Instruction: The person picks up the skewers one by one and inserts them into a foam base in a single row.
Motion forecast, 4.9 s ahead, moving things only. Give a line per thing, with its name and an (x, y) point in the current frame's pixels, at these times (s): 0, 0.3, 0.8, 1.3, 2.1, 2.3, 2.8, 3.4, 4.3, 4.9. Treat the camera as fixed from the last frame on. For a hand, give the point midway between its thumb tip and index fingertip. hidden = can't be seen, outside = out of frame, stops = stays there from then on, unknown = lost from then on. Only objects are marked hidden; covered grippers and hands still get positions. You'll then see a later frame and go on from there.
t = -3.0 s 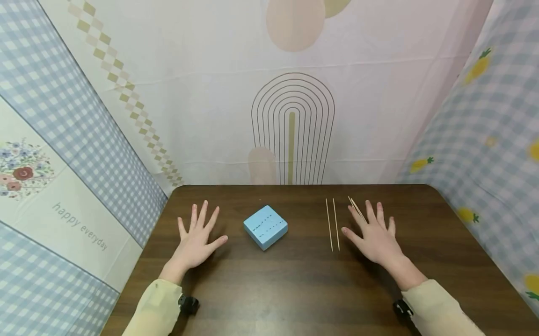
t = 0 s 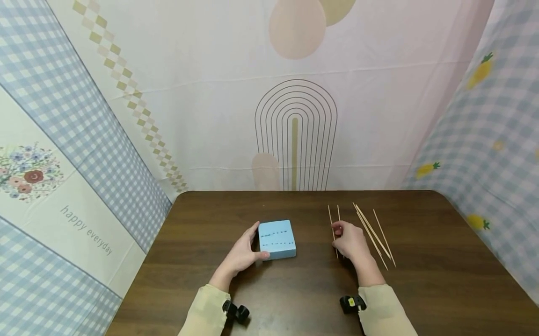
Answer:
bamboo skewer: (333, 231) (330, 232) (328, 234) (327, 234) (327, 230) (323, 222) (310, 211) (280, 209) (268, 221) (266, 224)
right hand: (335, 235) (335, 234) (333, 235) (332, 236) (330, 231) (325, 227) (307, 219) (278, 222) (267, 231) (265, 234)

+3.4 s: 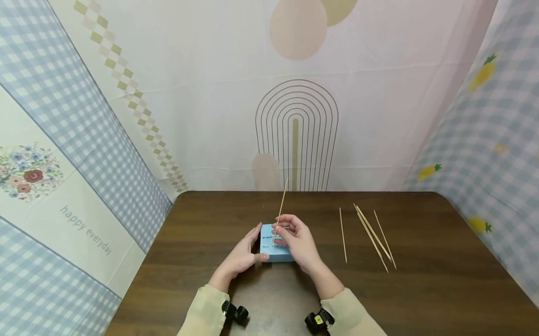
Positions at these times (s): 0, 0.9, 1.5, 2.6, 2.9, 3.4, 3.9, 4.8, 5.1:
bamboo skewer: (280, 211) (268, 223) (265, 226) (262, 227) stops
right hand: (278, 223) (267, 233) (265, 235) (263, 238) (263, 240) stops

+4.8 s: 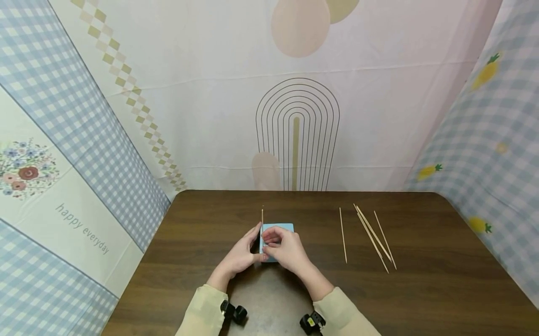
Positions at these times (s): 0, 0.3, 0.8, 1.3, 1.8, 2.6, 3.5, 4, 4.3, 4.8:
right hand: (264, 242) (264, 243) (266, 242) (269, 242) (274, 240) (314, 229) (343, 230) (344, 234) stops

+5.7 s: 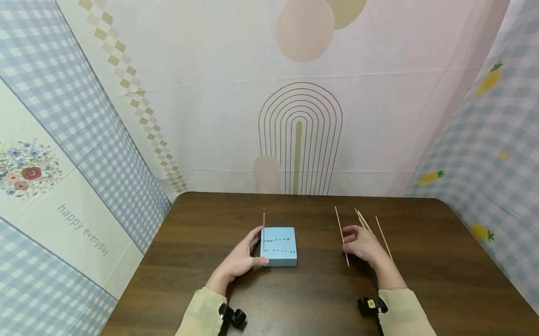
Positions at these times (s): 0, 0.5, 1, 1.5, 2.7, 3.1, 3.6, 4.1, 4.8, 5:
bamboo skewer: (342, 237) (339, 230) (333, 224) (325, 219) (283, 215) (281, 218) (278, 221) (274, 224) (272, 228) (272, 229)
right hand: (345, 239) (338, 234) (332, 229) (324, 225) (279, 228) (276, 231) (274, 232) (272, 235) (270, 238) (270, 239)

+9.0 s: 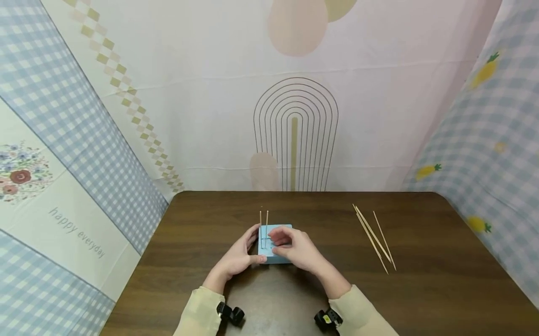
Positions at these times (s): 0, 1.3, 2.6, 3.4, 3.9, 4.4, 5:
bamboo skewer: (372, 244) (372, 244) (372, 244) (367, 245) (368, 245) (363, 246) (359, 247)
right hand: (272, 243) (361, 221) (362, 224) (362, 229) (363, 232) (359, 236) (356, 236)

